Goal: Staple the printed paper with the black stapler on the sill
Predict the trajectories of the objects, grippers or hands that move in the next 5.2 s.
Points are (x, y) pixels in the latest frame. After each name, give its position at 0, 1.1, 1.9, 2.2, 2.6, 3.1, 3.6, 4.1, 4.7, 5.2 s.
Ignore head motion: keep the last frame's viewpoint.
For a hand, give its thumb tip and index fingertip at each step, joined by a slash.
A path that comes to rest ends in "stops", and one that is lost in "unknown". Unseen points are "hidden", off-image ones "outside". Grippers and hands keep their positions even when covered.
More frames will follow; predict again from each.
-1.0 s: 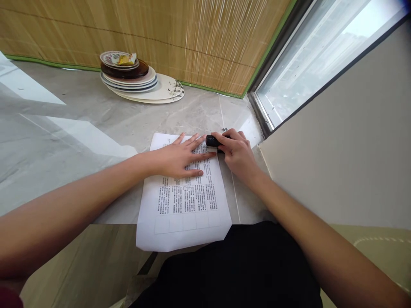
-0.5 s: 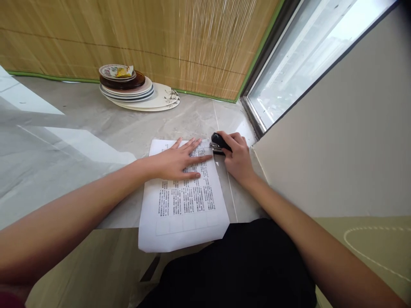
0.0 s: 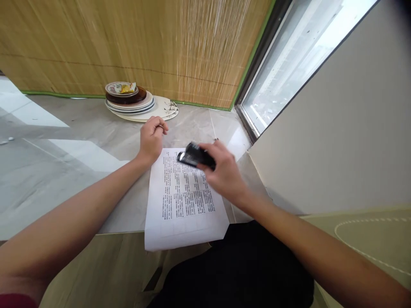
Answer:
black stapler: (196, 157) (185, 166) (185, 166) (185, 166) (183, 156) (191, 157) (191, 158) (196, 141) (191, 137) (193, 162)
printed paper sheets: (186, 197) (162, 197) (189, 193) stops
left hand: (163, 130)/(169, 132) (108, 100)/(99, 117) (171, 137)/(166, 136) (174, 143)/(175, 143) (175, 142)/(179, 137) (173, 144)/(179, 138) (168, 140)/(173, 129) (161, 118)/(169, 116) (163, 125)/(172, 128) (160, 112)/(173, 121)
right hand: (204, 163)/(196, 146) (154, 146)/(159, 135) (190, 146)/(190, 136) (190, 141)/(195, 148) (184, 163)/(176, 154) (201, 162)/(191, 157) (204, 160)/(194, 153) (192, 149)/(188, 140) (191, 144)/(185, 136) (184, 160)/(186, 154)

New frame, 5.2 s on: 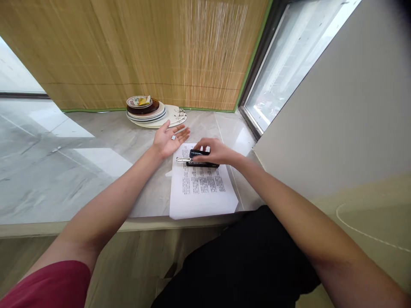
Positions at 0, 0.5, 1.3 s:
right hand: (196, 157)/(197, 152) (191, 135)/(187, 137) (210, 132)/(211, 136)

